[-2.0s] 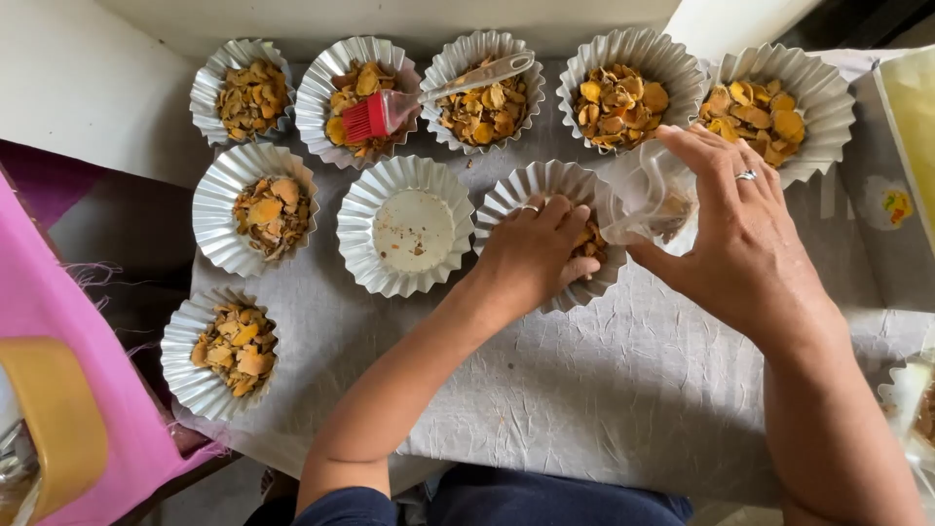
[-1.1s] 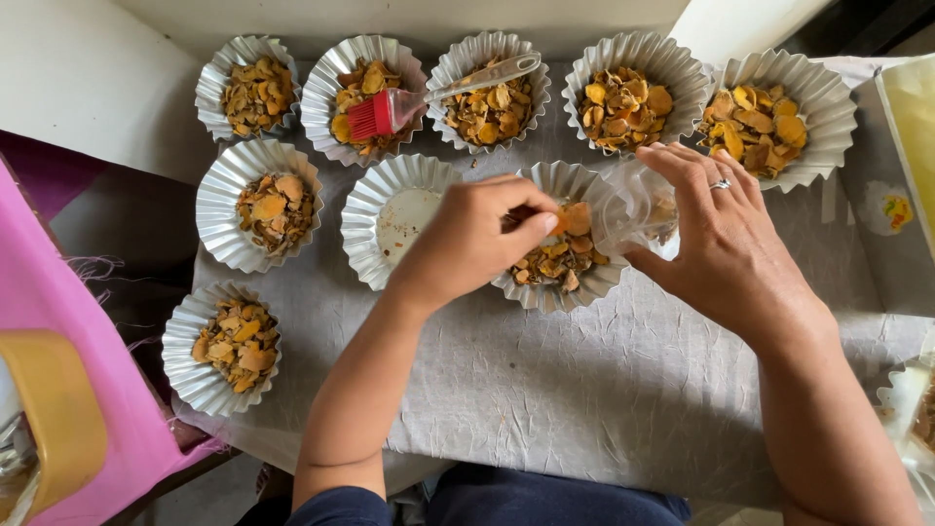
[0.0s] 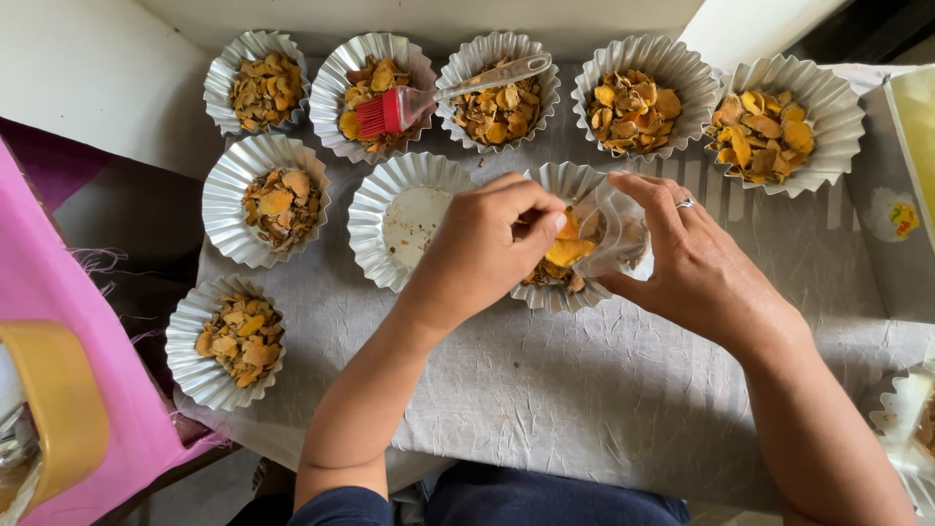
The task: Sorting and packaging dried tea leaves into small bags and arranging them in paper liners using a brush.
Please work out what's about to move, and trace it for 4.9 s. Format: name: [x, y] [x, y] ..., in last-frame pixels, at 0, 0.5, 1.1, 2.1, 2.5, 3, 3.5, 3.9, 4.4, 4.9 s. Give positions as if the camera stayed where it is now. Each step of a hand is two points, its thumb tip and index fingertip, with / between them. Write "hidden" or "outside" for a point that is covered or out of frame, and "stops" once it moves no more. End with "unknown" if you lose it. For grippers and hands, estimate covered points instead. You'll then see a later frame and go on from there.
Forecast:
clear plastic zip pouch: [611, 232] [612, 235] [642, 198] [629, 226] [620, 239] [625, 236] [614, 243] [592, 173] [607, 178] [618, 208]
pinch of dried orange slices: [570, 225] [587, 233] hidden hidden hidden hidden hidden hidden hidden hidden
small bunch of dried orange slices: hidden hidden [580, 235] [549, 213] [585, 211] [584, 228] hidden hidden hidden hidden
left hand: [557, 223]/[560, 226] [568, 228]/[596, 205] [567, 264]/[576, 213] [583, 218]/[589, 213] [602, 223]/[599, 201] [599, 238]/[590, 179] [599, 244]/[585, 238] [543, 197]/[537, 198] [556, 202]/[560, 187] [551, 222]/[558, 205]
right hand: [601, 283]/[611, 178] [602, 286]/[613, 179] [626, 248]/[667, 156] [627, 272]/[643, 181] [610, 289]/[629, 190] [594, 296]/[639, 176] [585, 290]/[610, 191] [699, 189]/[683, 162] [676, 187]/[694, 158] [709, 200]/[706, 200]

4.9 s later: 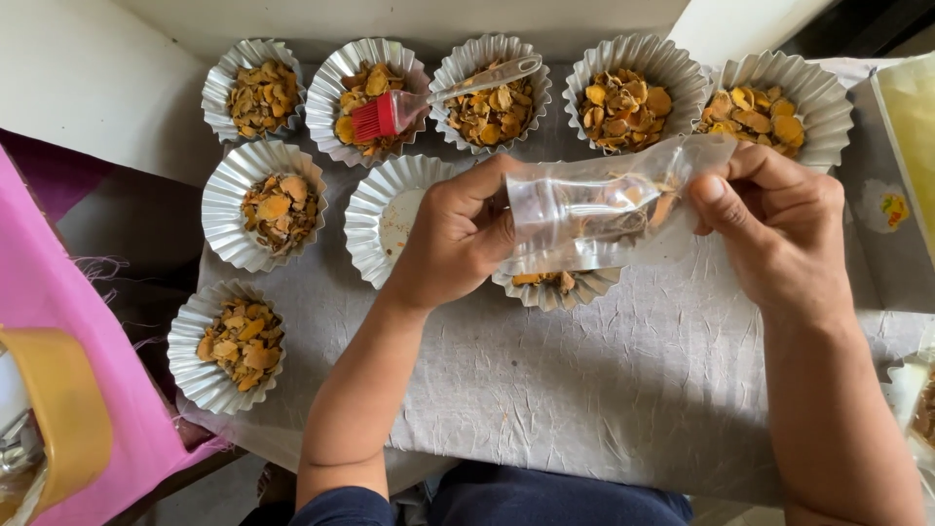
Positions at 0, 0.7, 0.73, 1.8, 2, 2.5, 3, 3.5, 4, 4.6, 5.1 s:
clear plastic zip pouch: [611, 205] [603, 247] [604, 247] [598, 213] [600, 208] [585, 156] [589, 157] [598, 169] [614, 222] [624, 239] [615, 249]
left hand: [544, 219]/[551, 202] [534, 236]/[554, 217] [533, 233]/[554, 217] [532, 233]/[532, 182] [525, 210]/[531, 180] [515, 197]/[517, 167] [511, 189]/[524, 166] [522, 205]/[533, 180] [563, 236]/[567, 217] [595, 251]/[601, 217] [594, 240]/[557, 219]
right hand: [700, 195]/[698, 195] [732, 193]/[709, 208] [740, 190]/[710, 216] [718, 238]/[698, 234] [720, 232]/[702, 226] [695, 238]/[677, 219] [693, 242]/[678, 230] [728, 203]/[721, 257] [633, 285]/[812, 93] [580, 275]/[646, 192] [569, 281]/[631, 212]

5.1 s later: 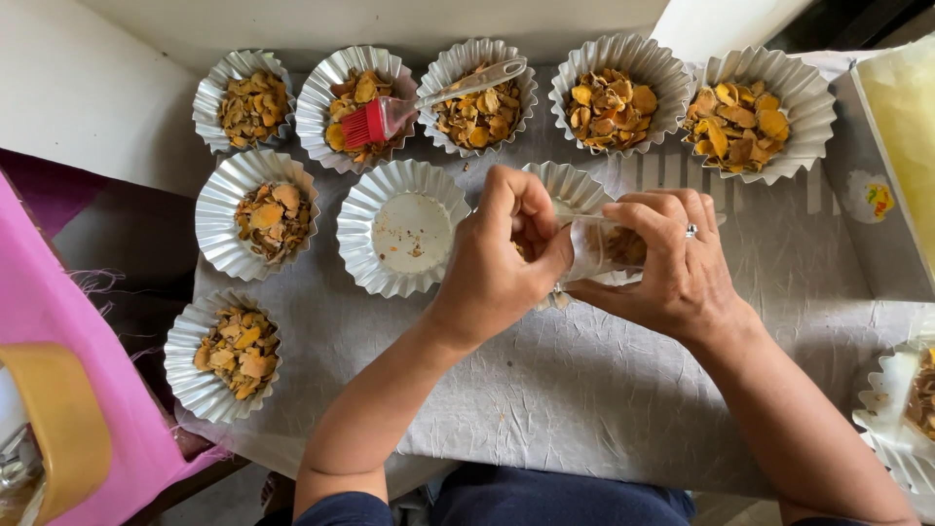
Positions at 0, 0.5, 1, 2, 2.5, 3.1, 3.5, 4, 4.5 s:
clear plastic zip pouch: [605, 247] [593, 242] [596, 223] [630, 220] [626, 216] [611, 213] [598, 226] [584, 228] [593, 225]
handful of dried orange slices: hidden hidden hidden [553, 247] [566, 241] [545, 231] [533, 227] [527, 222] [539, 214]
left hand: [583, 239]/[544, 219] [554, 251]/[559, 239] [563, 256]/[540, 227] [500, 254]/[525, 244] [541, 256]/[549, 235] [553, 247]/[552, 243] [549, 242]/[549, 221] [554, 233]/[548, 195] [560, 225]/[558, 192]
right hand: [562, 280]/[619, 210] [647, 251]/[651, 163] [640, 212]/[617, 209] [615, 283]/[655, 160] [604, 282]/[636, 166] [597, 263]/[623, 159] [582, 275]/[603, 172] [565, 281]/[596, 175] [559, 273]/[605, 177]

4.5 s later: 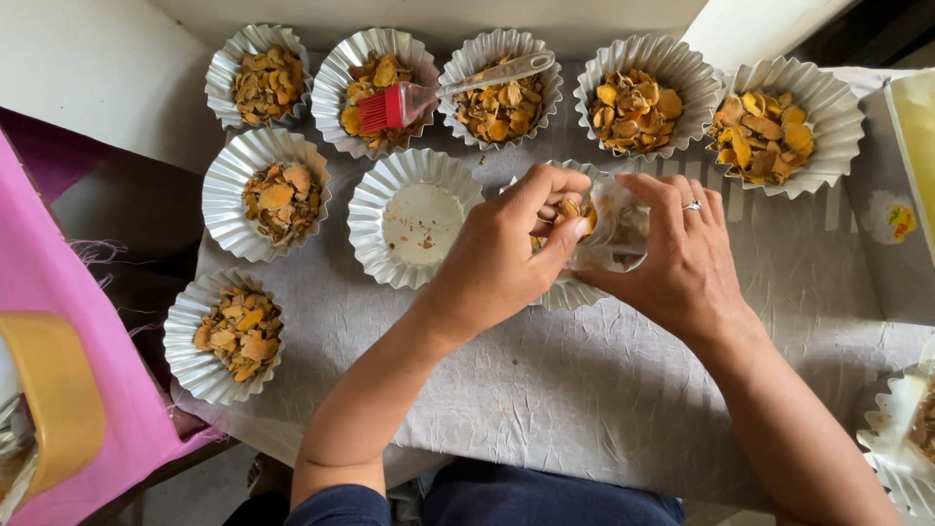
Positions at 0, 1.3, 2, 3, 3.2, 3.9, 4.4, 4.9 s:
clear plastic zip pouch: [611, 228] [626, 248] [633, 244] [681, 206] [666, 215] [649, 227] [619, 240] [629, 233]
handful of dried orange slices: [570, 213] [606, 233] hidden hidden hidden hidden hidden hidden
handful of dried orange slices and bits: hidden hidden hidden [599, 243] [598, 249] [587, 244] [576, 239] [570, 228]
left hand: [583, 226]/[583, 192] [623, 273]/[625, 214] [613, 274]/[633, 238] [574, 266]/[602, 214] [578, 268]/[595, 230] [572, 244]/[578, 235] [593, 245]/[580, 235] [585, 236]/[587, 238]
right hand: [571, 274]/[627, 180] [666, 196]/[669, 205] [663, 197]/[668, 207] [663, 262]/[714, 157] [652, 277]/[693, 168] [641, 285]/[663, 185] [596, 291]/[629, 188] [609, 283]/[628, 180]

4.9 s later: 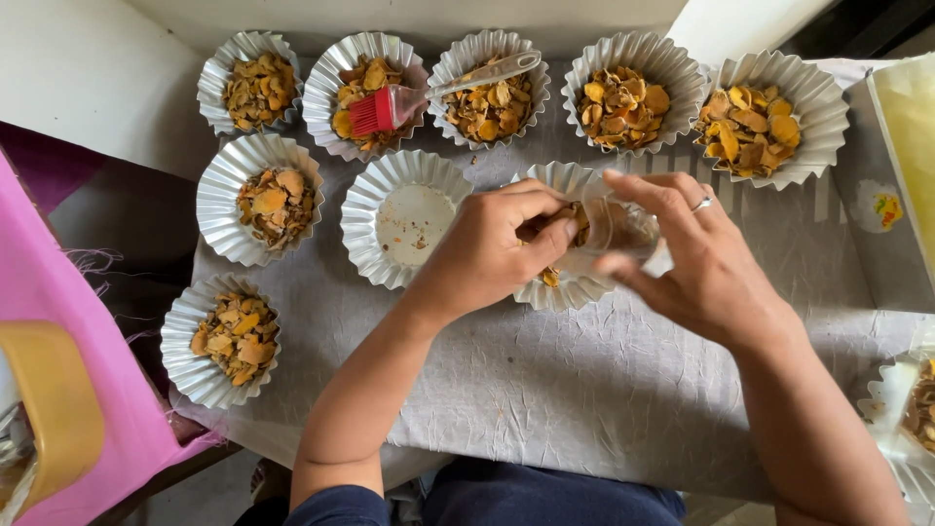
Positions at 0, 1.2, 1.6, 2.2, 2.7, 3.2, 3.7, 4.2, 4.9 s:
clear plastic zip pouch: [617, 229] [602, 264] [593, 276] [602, 288] [600, 270] [615, 260] [625, 246] [597, 246] [588, 273]
handful of dried orange slices and bits: [558, 225] [532, 247] [532, 260] [540, 259] [529, 256] hidden hidden hidden hidden
left hand: [573, 233]/[575, 236] [579, 252]/[564, 255] [575, 273]/[555, 279] [576, 259]/[572, 262] [567, 253]/[585, 241] [590, 281]/[605, 252] [560, 246]/[568, 238] [547, 269]/[552, 262] [572, 253]/[562, 244]
right hand: [599, 279]/[614, 177] [618, 247]/[614, 241] [602, 275]/[584, 255] [611, 263]/[592, 247] [619, 256]/[607, 243] [625, 245]/[615, 235] [655, 218]/[653, 216] [641, 226]/[627, 220] [614, 261]/[594, 250]

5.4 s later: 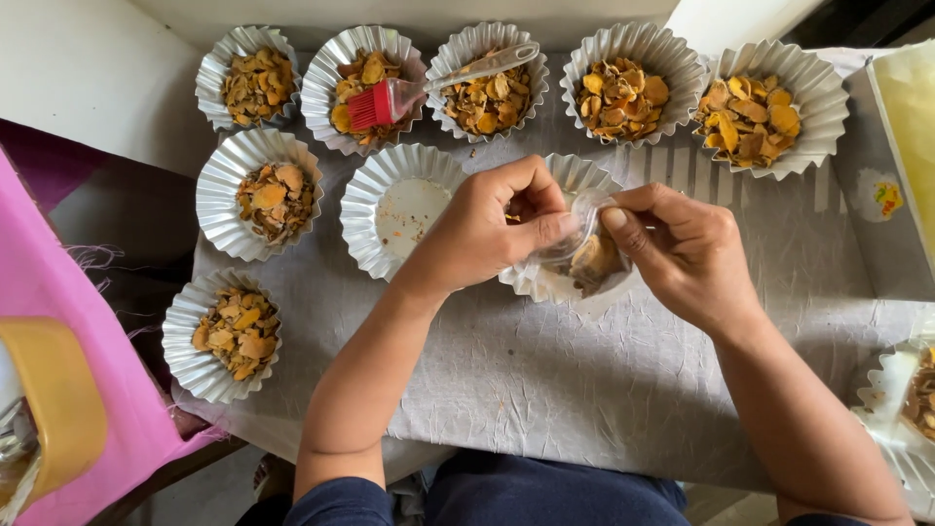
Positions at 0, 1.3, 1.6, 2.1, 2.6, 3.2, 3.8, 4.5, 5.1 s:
clear plastic zip pouch: [589, 248] [643, 225] [615, 240] [604, 250] [612, 237] [602, 252] [629, 234] [610, 236] [609, 187]
pinch of dried orange bits: hidden [563, 246] [560, 237] [563, 243] [528, 239] [571, 225] hidden hidden hidden
left hand: [577, 220]/[566, 220] [564, 229]/[554, 229] [567, 250]/[565, 234] [561, 236]/[585, 215] [572, 221]/[558, 223] [576, 254]/[547, 261] [601, 258]/[607, 225] [602, 241]/[596, 199] [615, 247]/[613, 179]
right hand: [612, 214]/[601, 217] [682, 180]/[671, 198] [631, 214]/[622, 229] [628, 215]/[624, 231] [641, 201]/[633, 216] [615, 229]/[607, 225] [647, 200]/[645, 205] [645, 192]/[647, 206] [579, 241]/[641, 121]

